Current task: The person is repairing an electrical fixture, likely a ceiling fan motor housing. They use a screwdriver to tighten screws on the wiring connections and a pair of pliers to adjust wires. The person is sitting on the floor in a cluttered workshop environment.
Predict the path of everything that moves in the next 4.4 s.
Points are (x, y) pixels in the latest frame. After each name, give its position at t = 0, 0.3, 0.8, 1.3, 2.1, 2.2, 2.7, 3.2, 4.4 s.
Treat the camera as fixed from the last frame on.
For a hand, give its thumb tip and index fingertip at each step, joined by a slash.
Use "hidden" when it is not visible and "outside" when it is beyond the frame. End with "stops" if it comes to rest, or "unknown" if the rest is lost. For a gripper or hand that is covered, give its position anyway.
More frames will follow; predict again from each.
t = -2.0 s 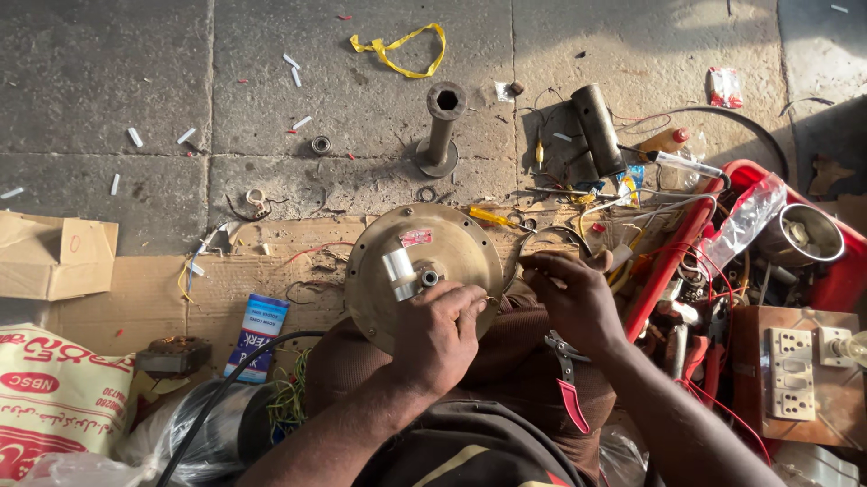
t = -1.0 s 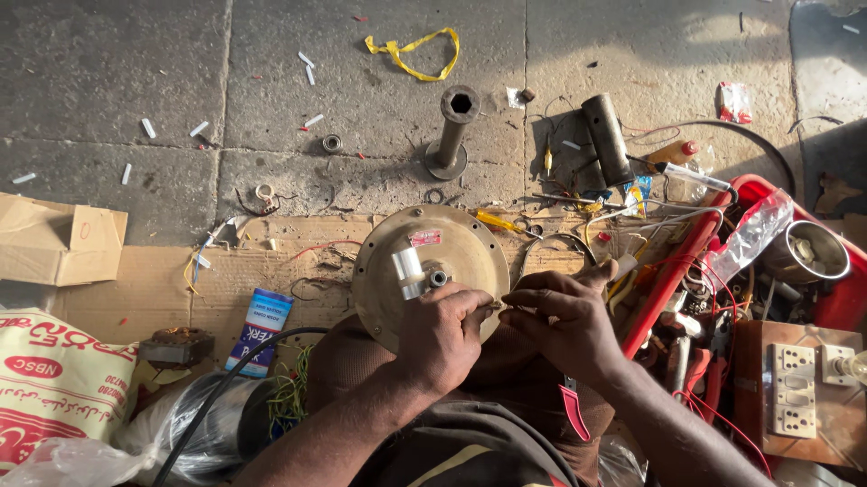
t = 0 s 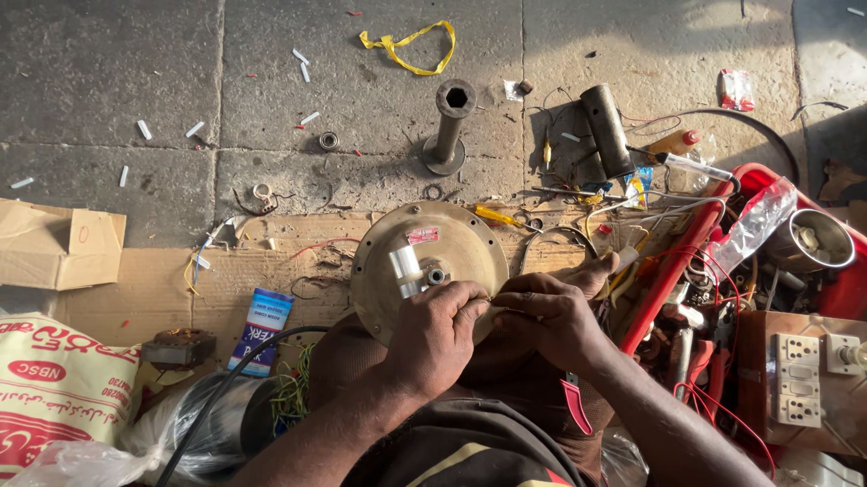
beige ceiling fan motor housing: (427, 273) (427, 273) (427, 273) (427, 273) (427, 273) (427, 273) (427, 273) (432, 282) (465, 438)
left hand: (483, 302)/(485, 295) (480, 318)/(480, 297) (476, 306)/(485, 292) (481, 305)/(481, 292) (481, 303)/(480, 293) (481, 302)/(481, 292) (475, 326)/(471, 297) (364, 265)/(367, 277) (441, 380)/(436, 368)
right hand: (505, 320)/(498, 299) (500, 315)/(496, 301) (518, 284)/(512, 302) (501, 293)/(493, 290) (506, 281)/(491, 286) (506, 283)/(492, 287) (494, 294)/(493, 299) (494, 248)/(498, 262) (494, 234)/(500, 211)

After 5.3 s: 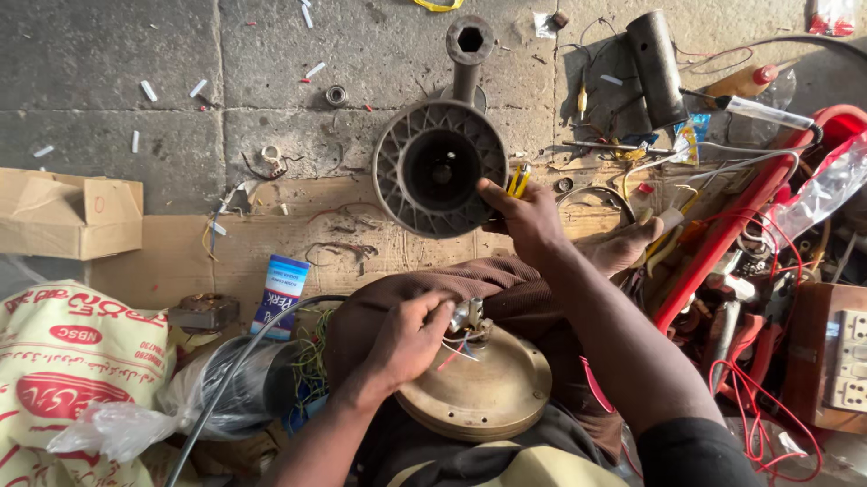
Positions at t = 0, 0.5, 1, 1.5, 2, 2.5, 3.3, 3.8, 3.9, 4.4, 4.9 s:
beige ceiling fan motor housing: (477, 381) (478, 372) (482, 367) (479, 365) (480, 370) (480, 368) (475, 363) (472, 364) stops
dark round ribbed plastic stand: (440, 169) (446, 146) stops
yellow-handled screwdriver: (518, 185) (656, 213) (666, 337) (562, 341) (559, 341) (551, 340) (540, 337) (543, 340) (531, 336) (542, 340) (534, 336)
left hand: (450, 306)/(458, 299) (438, 326)/(447, 315) (477, 333)/(483, 315) (463, 321)/(461, 322) (468, 316)/(465, 319) (471, 318)/(464, 323) (469, 314)/(461, 316) stops
right hand: (486, 182)/(483, 193) (647, 227)/(630, 209) (686, 345)/(671, 319) (571, 358)/(568, 334) (561, 355)/(559, 333) (553, 351)/(556, 335) (525, 338)/(530, 334) (521, 341)/(525, 327) (522, 336)/(530, 340) (519, 337)/(525, 330) (512, 340)/(520, 336)

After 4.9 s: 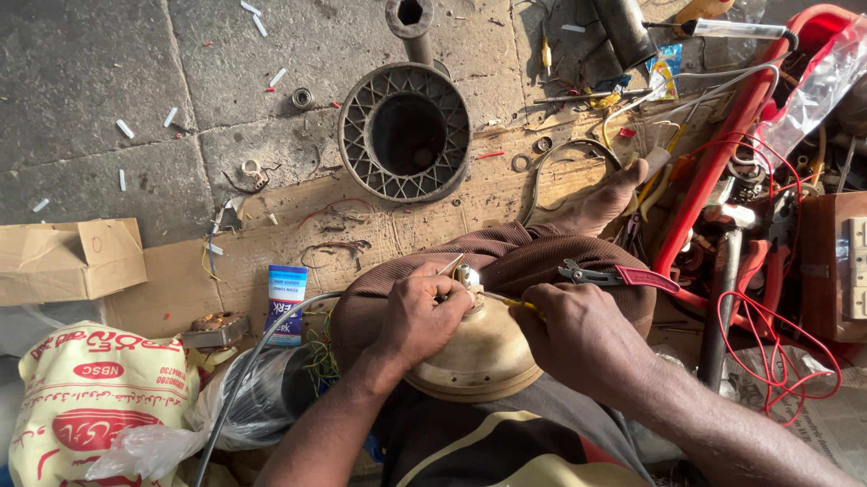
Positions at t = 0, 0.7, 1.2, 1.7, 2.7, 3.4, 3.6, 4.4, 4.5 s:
yellow-handled screwdriver: (528, 307) (517, 300) (531, 299) (527, 298) (543, 292) (538, 303) (528, 300) (520, 299) (519, 298)
right hand: (514, 316)/(522, 310) (528, 312)/(534, 316) (514, 310)/(504, 279) (521, 308)/(513, 285) (546, 311)/(540, 286) (531, 311)/(527, 294) (536, 307)/(532, 292) (527, 311)/(518, 298) (526, 313)/(517, 299)

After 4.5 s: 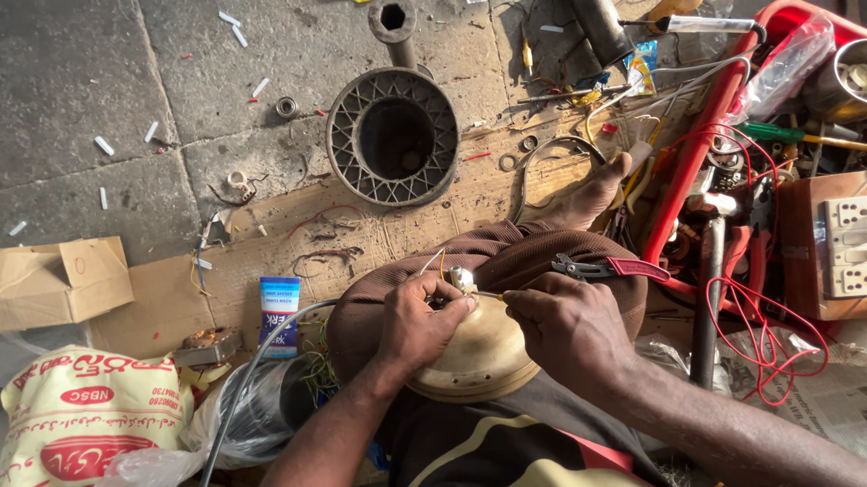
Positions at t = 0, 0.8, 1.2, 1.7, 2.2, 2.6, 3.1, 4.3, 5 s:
beige ceiling fan motor housing: (475, 346) (478, 331) (476, 336) (478, 340) (483, 339) (474, 338) (449, 347) (473, 342) (469, 343)
yellow-handled screwdriver: (508, 298) (527, 248) (516, 266) (495, 254) (532, 253) (505, 288) (468, 304) (542, 306) (540, 308)
left hand: (470, 302)/(459, 301) (462, 284)/(451, 267) (453, 266)/(458, 255) (446, 298)/(451, 291) (462, 304)/(467, 289) (461, 297)/(461, 288) (427, 311)/(432, 301) (452, 303)/(450, 304) (449, 300)/(445, 308)
right hand: (515, 312)/(506, 299) (542, 277)/(533, 260) (491, 290)/(487, 271) (475, 279)/(483, 269) (517, 272)/(508, 253) (482, 297)/(479, 280) (464, 320)/(472, 311) (533, 316)/(527, 299) (532, 319)/(527, 303)

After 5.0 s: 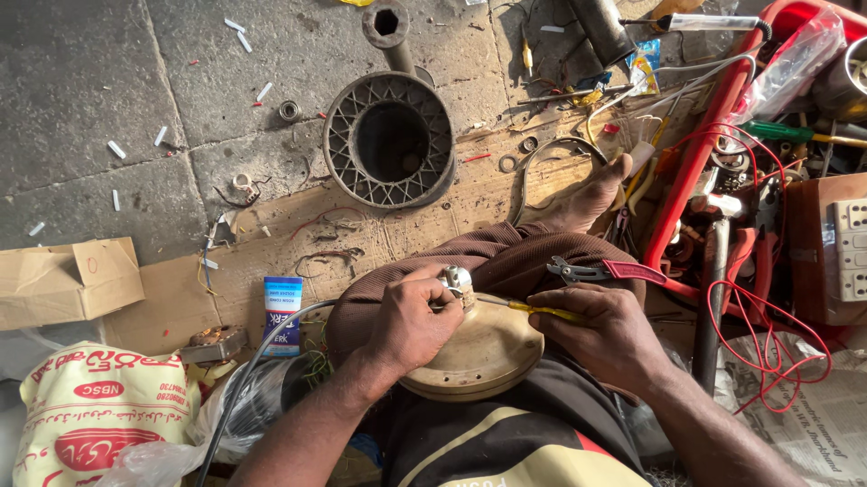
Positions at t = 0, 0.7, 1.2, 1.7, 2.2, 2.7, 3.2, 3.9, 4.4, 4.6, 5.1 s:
beige ceiling fan motor housing: (473, 344) (473, 348) (475, 345) (475, 343) (483, 340) (494, 334) (493, 331) (488, 322) (494, 336) (496, 339) (488, 321)
yellow-handled screwdriver: (545, 310) (520, 311) (523, 309) (510, 301) (516, 301) (531, 295) (522, 289) (511, 280) (524, 290) (525, 293) (541, 258)
left hand: (454, 300)/(449, 309) (459, 305)/(458, 312) (462, 302)/(458, 307) (463, 299)/(461, 303) (473, 294)/(468, 296) (478, 289)/(475, 292) (477, 286)/(473, 287) (474, 276)/(469, 282) (477, 286)/(472, 290) (477, 291)/(471, 296) (462, 292)/(461, 272)
right hand: (536, 320)/(531, 304) (526, 315)/(523, 300) (529, 312)/(525, 302) (515, 308)/(513, 302) (521, 303)/(535, 309) (527, 304)/(524, 289) (525, 292)/(520, 284) (510, 289)/(506, 275) (528, 302)/(525, 285) (531, 301)/(527, 284) (539, 281)/(536, 264)

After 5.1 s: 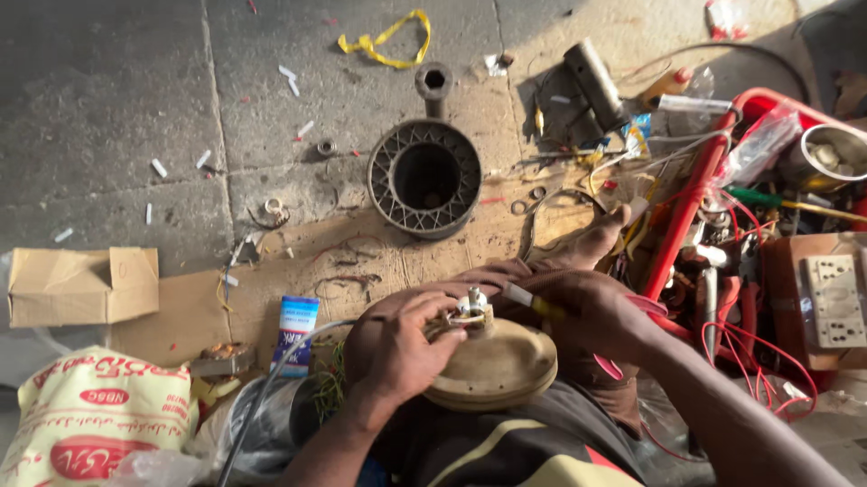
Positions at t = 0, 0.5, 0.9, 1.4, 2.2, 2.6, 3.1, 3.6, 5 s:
beige ceiling fan motor housing: (488, 361) (485, 373) (486, 362) (485, 366) (478, 379) (487, 374) (487, 375) (485, 377) (480, 378)
yellow-handled screwdriver: (539, 304) (493, 294) (521, 303) (524, 292) (519, 295) (554, 291) (527, 303) (548, 307) (541, 311)
left hand: (464, 332)/(464, 313) (454, 360)/(441, 369) (455, 313)/(457, 304) (478, 311)/(482, 313) (468, 321)/(478, 320) (481, 316)/(484, 308) (482, 315)/(483, 313) (488, 317)/(488, 312) (466, 354)/(473, 335)
right hand: (537, 326)/(535, 310) (477, 321)/(486, 302) (488, 323)/(481, 314) (480, 309)/(488, 303) (475, 306)/(493, 308) (520, 303)/(517, 285) (497, 309)/(495, 296) (523, 296)/(507, 302) (523, 328)/(520, 302)

